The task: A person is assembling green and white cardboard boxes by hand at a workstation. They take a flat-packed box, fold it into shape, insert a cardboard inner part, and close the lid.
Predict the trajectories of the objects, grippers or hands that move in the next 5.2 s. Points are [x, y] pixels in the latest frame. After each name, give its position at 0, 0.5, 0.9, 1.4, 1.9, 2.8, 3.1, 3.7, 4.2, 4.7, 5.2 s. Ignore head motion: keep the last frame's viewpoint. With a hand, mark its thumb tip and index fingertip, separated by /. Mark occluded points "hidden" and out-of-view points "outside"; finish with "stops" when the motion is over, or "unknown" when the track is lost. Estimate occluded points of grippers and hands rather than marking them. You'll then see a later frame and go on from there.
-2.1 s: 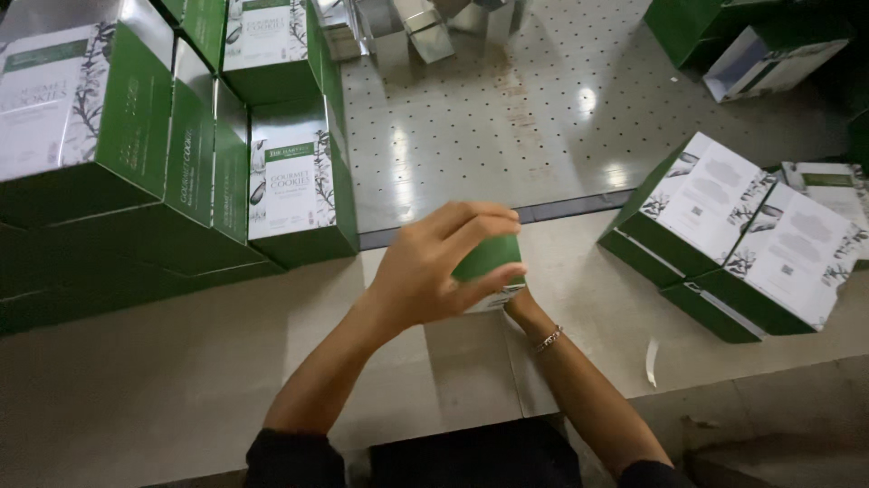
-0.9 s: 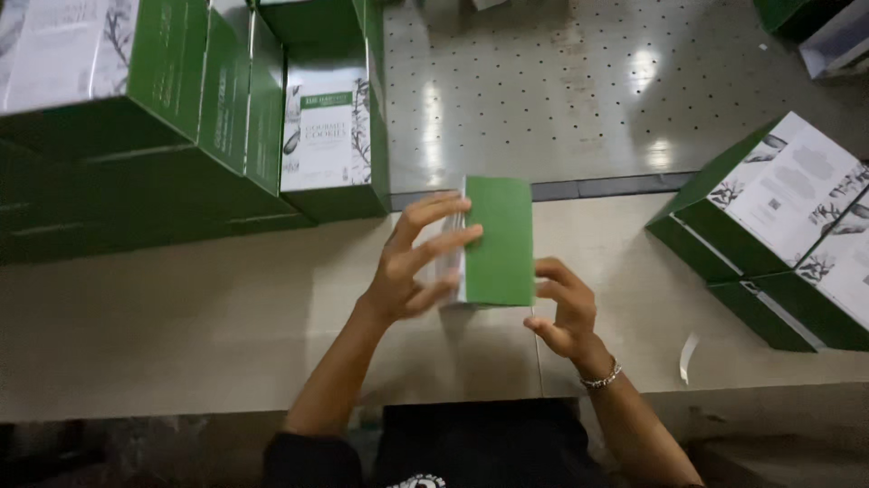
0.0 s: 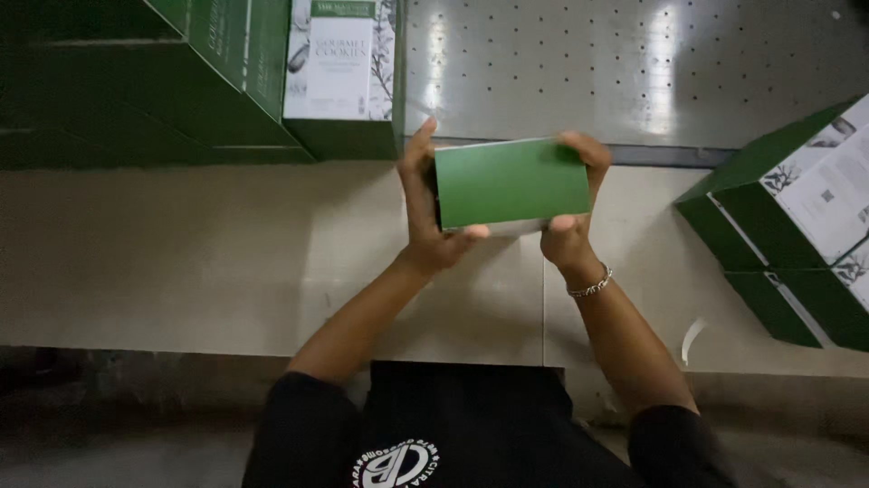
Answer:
green and white cookie box: [511, 187] [513, 169] [512, 173] [518, 174] [510, 168] [511, 180] [508, 167] [633, 104] [584, 129] [432, 103] [339, 32]
taped brown cardboard block: hidden hidden hidden hidden hidden hidden hidden [490, 215] [548, 201] [624, 183] [624, 183]
left hand: [490, 245]/[443, 144] [483, 243]/[449, 170] [479, 250]/[463, 177] [501, 247]/[455, 172] [475, 214]/[451, 143] [413, 183]/[459, 79] [503, 224]/[469, 141] [483, 243]/[477, 183] [546, 245]/[539, 182] [494, 307]/[468, 261] [427, 146]/[395, 120]
right hand: [558, 245]/[576, 147] [490, 244]/[498, 215] [522, 207]/[496, 212] [503, 317]/[512, 286] [510, 231]/[530, 186] [633, 187]/[585, 140] [564, 215]/[563, 151] [689, 214]/[828, 112] [596, 214]/[653, 218] [450, 259]/[454, 223] [446, 264]/[456, 249]

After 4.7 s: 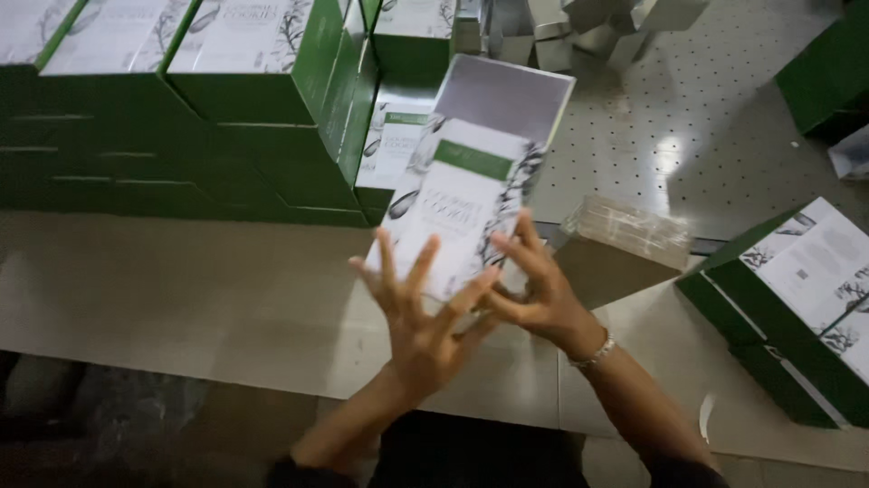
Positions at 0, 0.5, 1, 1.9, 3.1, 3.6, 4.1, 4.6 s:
green and white cookie box: [468, 183] [407, 138] [398, 113] stops
taped brown cardboard block: [618, 251] [618, 251] [618, 251] [618, 251] [618, 251] [580, 243] [545, 242] [552, 234]
left hand: [509, 327]/[490, 282] [463, 211]/[442, 191] [458, 177]/[431, 150] [429, 179]/[430, 158] [550, 295]/[540, 228] [525, 299]/[525, 252] [520, 296]/[507, 258] [512, 283]/[513, 244]
right hand: [475, 296]/[481, 261] [469, 314]/[479, 296] [473, 319]/[475, 288] [472, 319]/[471, 307] [540, 374]/[539, 327] [644, 319]/[660, 273] [561, 280]/[553, 246] [623, 253]/[590, 229]

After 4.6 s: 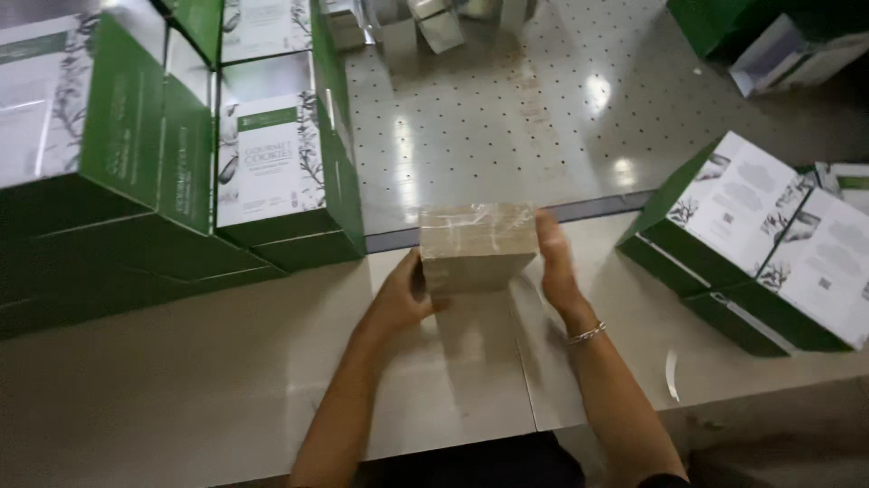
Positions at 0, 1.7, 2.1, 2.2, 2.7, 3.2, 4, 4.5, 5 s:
taped brown cardboard block: [478, 247] hidden [377, 328] [375, 324] [382, 276] [382, 276] [382, 276] [392, 270] [489, 299]
silver cardboard inner sleeve: hidden outside outside outside [544, 118] [543, 314] [525, 295] [570, 201] [518, 284]
right hand: [555, 247]/[518, 225] outside outside [572, 1]/[571, 2] [569, 166]/[561, 149] [570, 312]/[574, 283] [537, 336]/[553, 310] [564, 247]/[602, 210] [513, 304]/[636, 213]

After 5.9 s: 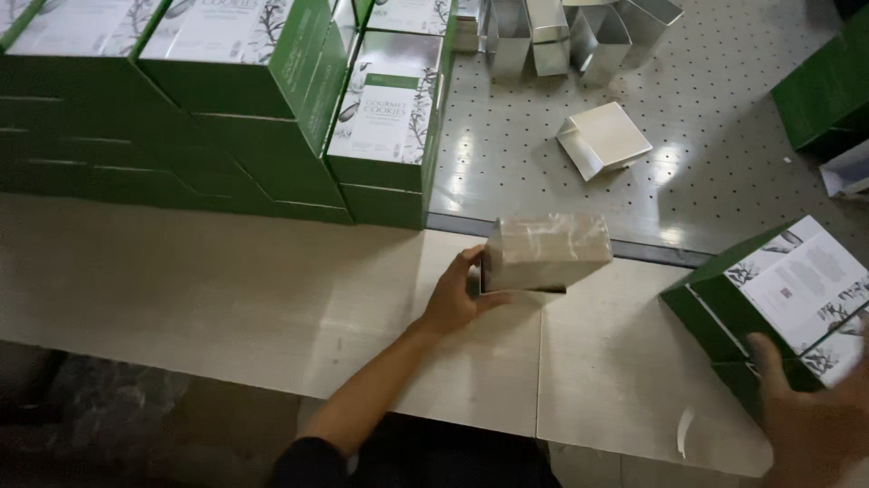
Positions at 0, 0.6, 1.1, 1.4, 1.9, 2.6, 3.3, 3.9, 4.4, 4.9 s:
green and white cookie box: [785, 285] [817, 280] [654, 330] [612, 374] [560, 368] [567, 359] [559, 353] [556, 353] stops
left hand: [509, 309]/[489, 254] [506, 311]/[481, 246] [574, 444]/[593, 347] [548, 414]/[581, 369] [533, 375]/[556, 361] [543, 373]/[560, 354] [528, 375]/[544, 343] [532, 380]/[543, 332] [530, 387]/[535, 334] [554, 404]/[548, 338]
right hand: [740, 344]/[849, 322] [773, 355]/[811, 337] [625, 410]/[637, 398] [625, 423]/[707, 422] [553, 421]/[558, 435] [547, 418]/[555, 417] [531, 430]/[539, 413] [537, 404]/[541, 400] [556, 407]/[554, 407] [550, 406]/[534, 386]

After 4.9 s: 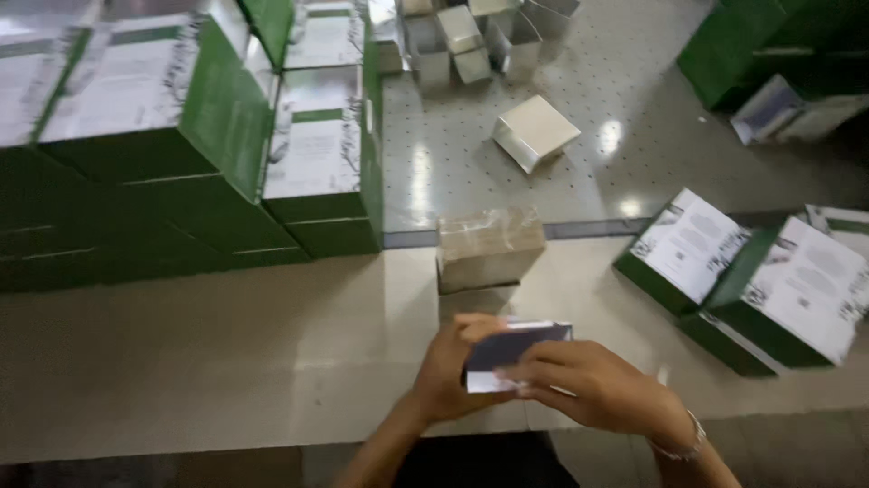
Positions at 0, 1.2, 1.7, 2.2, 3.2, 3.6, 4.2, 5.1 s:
green and white cookie box: [516, 355] [523, 424] [542, 365] [467, 385] stops
left hand: [523, 398]/[504, 336] [497, 451]/[501, 320] [506, 457]/[514, 333] [472, 420]/[501, 373] [489, 429]/[502, 367] [479, 420]/[495, 372] [479, 430]/[491, 369] [479, 430]/[497, 366]
right hand: [519, 401]/[500, 385] [615, 481]/[614, 458] [530, 431]/[569, 403] [474, 451]/[508, 424] [471, 447]/[510, 428] [494, 441]/[508, 428] [490, 447]/[505, 427] [503, 434]/[499, 432]

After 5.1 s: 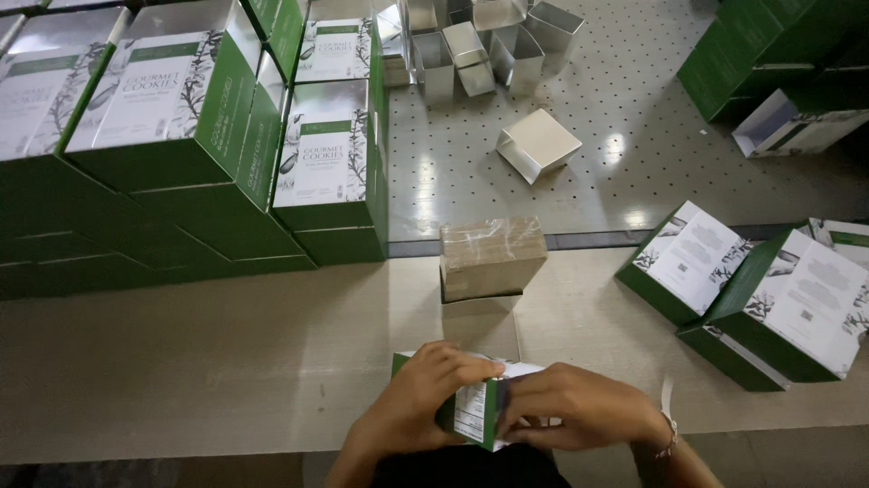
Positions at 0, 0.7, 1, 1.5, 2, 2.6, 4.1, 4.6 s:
green and white cookie box: [468, 400] [460, 376] [488, 381] [514, 371] [521, 347] [525, 365] [565, 373] [588, 375]
left hand: [483, 444]/[501, 380] [439, 416]/[426, 333] [468, 437]/[452, 354] [484, 413]/[474, 402] [501, 393]/[488, 378] [523, 395]/[509, 337] [534, 415]/[498, 379] [564, 392]/[567, 398]
right hand: [507, 448]/[503, 446] [656, 445]/[672, 451] [625, 456]/[604, 394] [543, 414]/[544, 399] [553, 394]/[564, 373] [556, 423]/[567, 398] [649, 402]/[634, 320] [645, 406]/[647, 355]

